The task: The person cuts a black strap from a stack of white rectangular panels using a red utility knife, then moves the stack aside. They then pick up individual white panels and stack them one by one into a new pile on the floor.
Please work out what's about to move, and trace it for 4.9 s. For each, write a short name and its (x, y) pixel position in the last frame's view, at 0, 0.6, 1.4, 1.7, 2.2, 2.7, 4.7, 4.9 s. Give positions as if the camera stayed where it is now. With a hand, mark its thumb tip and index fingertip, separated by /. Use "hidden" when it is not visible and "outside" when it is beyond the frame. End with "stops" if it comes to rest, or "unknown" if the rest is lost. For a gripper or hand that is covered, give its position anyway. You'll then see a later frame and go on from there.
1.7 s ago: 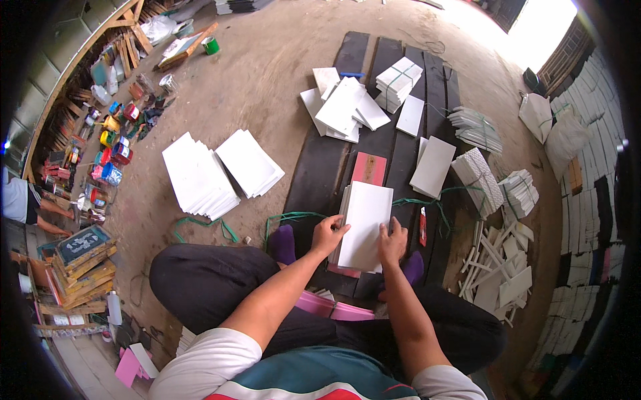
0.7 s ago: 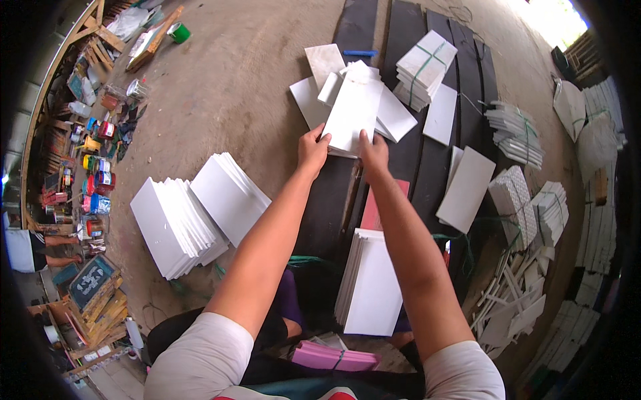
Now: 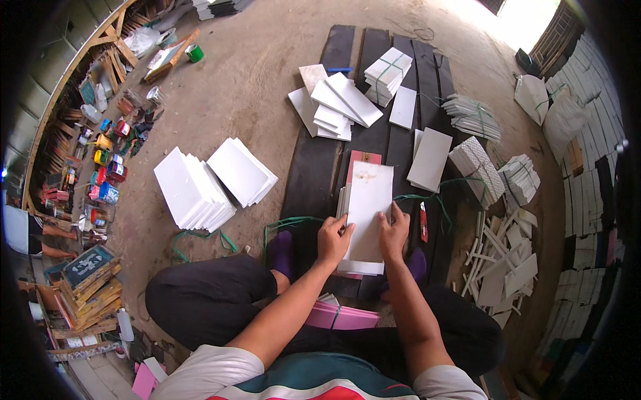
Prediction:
stained white panel: (369, 212) (363, 227) (376, 220) (376, 220) (376, 220) hidden hidden hidden
white rectangular panel: (240, 171) (240, 171) (237, 168) (251, 171) (352, 180) (365, 229) (357, 258) (357, 258)
white rectangular panel: hidden hidden hidden (237, 169) (237, 169) (237, 169) (330, 172) (364, 198)
left hand: (354, 225)/(347, 214) (349, 240)/(342, 231) (251, 195)/(240, 199) (251, 194)/(247, 194) (335, 194)/(329, 185) (351, 233)/(341, 220) (303, 184)/(297, 173) (342, 201)/(336, 196)
right hand: (382, 213)/(394, 201) (373, 230)/(387, 219) (267, 190)/(273, 172) (275, 187)/(286, 176) (373, 182)/(386, 167) (378, 227)/(394, 215) (349, 172)/(356, 157) (384, 205)/(394, 189)

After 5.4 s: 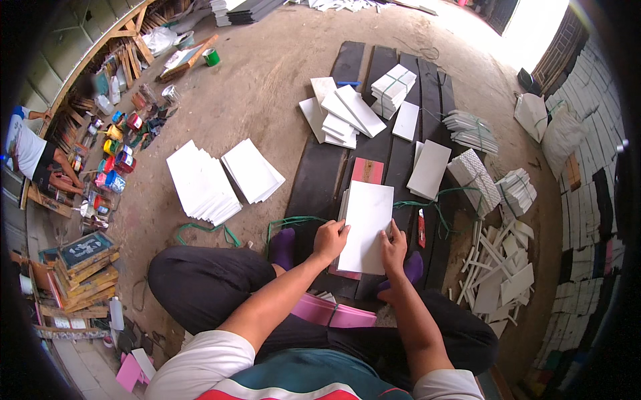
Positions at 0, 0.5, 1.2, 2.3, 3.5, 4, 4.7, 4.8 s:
white rectangular panel: (250, 171) (250, 171) (250, 171) (365, 188) (369, 229) (379, 221) stops
white rectangular panel: hidden hidden hidden (249, 171) (249, 171) (249, 171) (266, 164) (280, 155)
left hand: (350, 227)/(345, 221) (347, 225)/(340, 220) (263, 196)/(245, 200) (346, 193)/(342, 184) (351, 228)/(347, 222) (269, 197)/(262, 200) (261, 191)/(257, 187) (271, 185)/(267, 178)
right hand: (382, 233)/(393, 220) (383, 232)/(396, 217) (278, 208)/(288, 188) (382, 189)/(397, 176) (382, 229)/(401, 217) (293, 197)/(296, 182) (283, 173)/(293, 171) (295, 158)/(306, 151)

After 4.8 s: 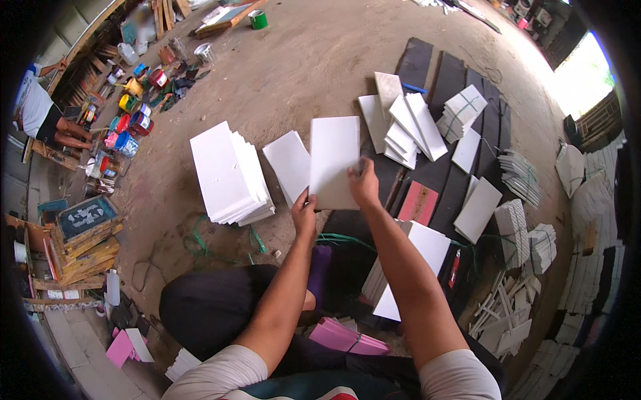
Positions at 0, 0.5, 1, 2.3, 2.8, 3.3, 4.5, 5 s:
white rectangular panel: (335, 163) (428, 237) (413, 267) (423, 259) (423, 259) (423, 259) hidden hidden
white rectangular panel: (287, 165) (287, 165) (287, 165) (287, 165) (296, 171) (349, 175) (416, 268) (411, 269)
left hand: (315, 194)/(310, 184) (404, 236)/(402, 222) (396, 266)/(393, 256) (308, 199)/(296, 198) (295, 199)/(285, 199) (331, 184)/(334, 184) (397, 262)/(397, 248) (394, 266)/(394, 252)
right hand: (349, 168)/(361, 162) (438, 240)/(452, 227) (424, 268)/(440, 256) (330, 213)/(340, 194) (317, 197)/(334, 180) (372, 181)/(379, 167) (428, 263)/(442, 249) (423, 265)/(439, 252)

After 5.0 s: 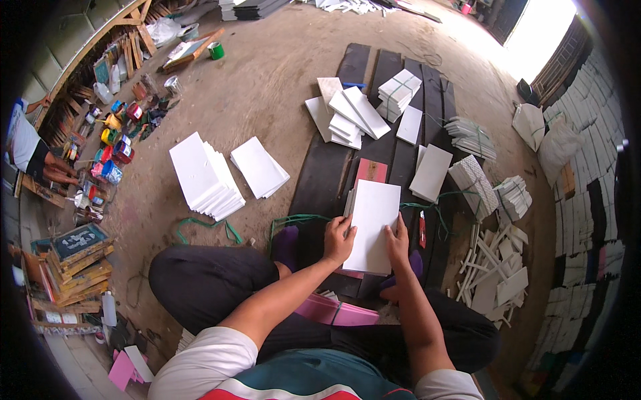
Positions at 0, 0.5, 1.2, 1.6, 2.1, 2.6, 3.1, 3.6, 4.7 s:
white rectangular panel: (372, 227) (378, 215) (378, 215) (378, 215) (378, 215) hidden hidden hidden hidden
white rectangular panel: (259, 167) (259, 167) (259, 172) (299, 151) (380, 203) (375, 222) (370, 225) (383, 221) (383, 221)
white rectangular panel: hidden hidden hidden (258, 166) (258, 166) (258, 166) (258, 166) (258, 166) (273, 171)
left hand: (355, 228)/(352, 216) (297, 188)/(291, 186) (260, 196)/(250, 196) (287, 178)/(283, 170) (364, 211)/(355, 196) (358, 228)/(352, 215) (355, 232)/(349, 220) (319, 195)/(316, 198) (265, 192)/(260, 189)
right hand: (387, 227)/(399, 213) (322, 190)/(329, 174) (278, 192)/(290, 181) (311, 152)/(326, 139) (394, 208)/(408, 194) (388, 226)/(403, 214) (384, 229)/(399, 217) (339, 192)/(349, 174) (287, 179)/(296, 175)

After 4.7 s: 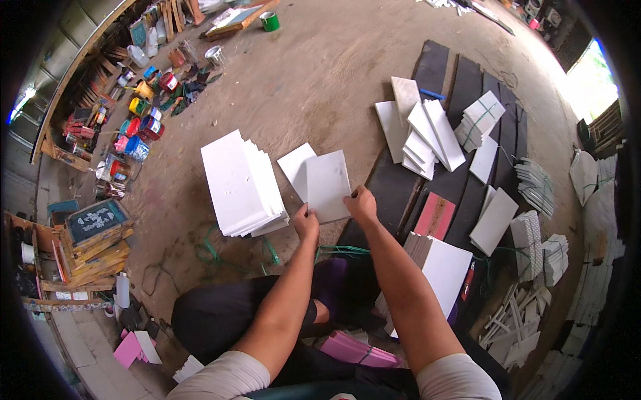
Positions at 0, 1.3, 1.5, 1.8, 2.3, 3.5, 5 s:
white rectangular panel: (329, 186) (430, 284) (428, 283) (428, 283) (442, 279) (442, 279) hidden
white rectangular panel: (294, 167) (294, 167) (294, 167) (294, 167) (294, 167) (332, 178) (430, 283)
left hand: (314, 208)/(308, 202) (415, 283)/(414, 264) (413, 283)/(411, 263) (413, 285)/(408, 265) (370, 226)/(367, 222) (325, 197)/(312, 194) (413, 288)/(409, 270)
right hand: (343, 199)/(353, 194) (448, 282)/(460, 272) (446, 281)/(457, 272) (445, 282)/(457, 274) (392, 243)/(404, 227) (354, 193)/(360, 190) (441, 287)/(456, 275)

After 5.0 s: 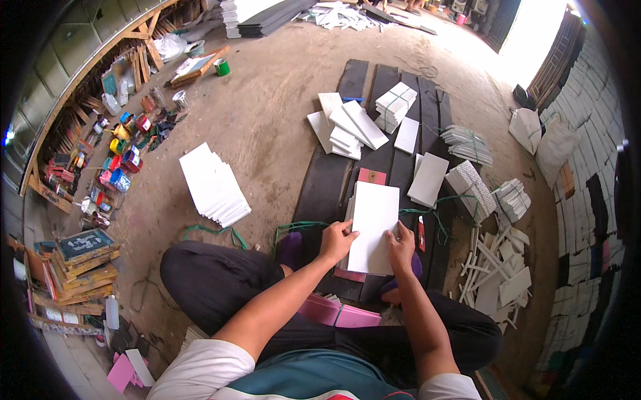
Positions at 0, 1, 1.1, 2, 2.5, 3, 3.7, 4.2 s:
white rectangular panel: (204, 178) (205, 180) (204, 182) (358, 194) (376, 224) stops
left hand: (358, 233)/(351, 220) (214, 202)/(203, 208) (213, 203)/(202, 208) (339, 206)/(331, 194) (361, 231)/(354, 220) (361, 234)/(354, 224) (251, 185)/(240, 185) (211, 207)/(204, 213)
right hand: (388, 233)/(399, 221) (230, 202)/(239, 191) (229, 200)/(239, 192) (378, 203)/(389, 185) (396, 228)/(405, 214) (397, 231)/(406, 217) (276, 202)/(281, 188) (231, 200)/(239, 186)

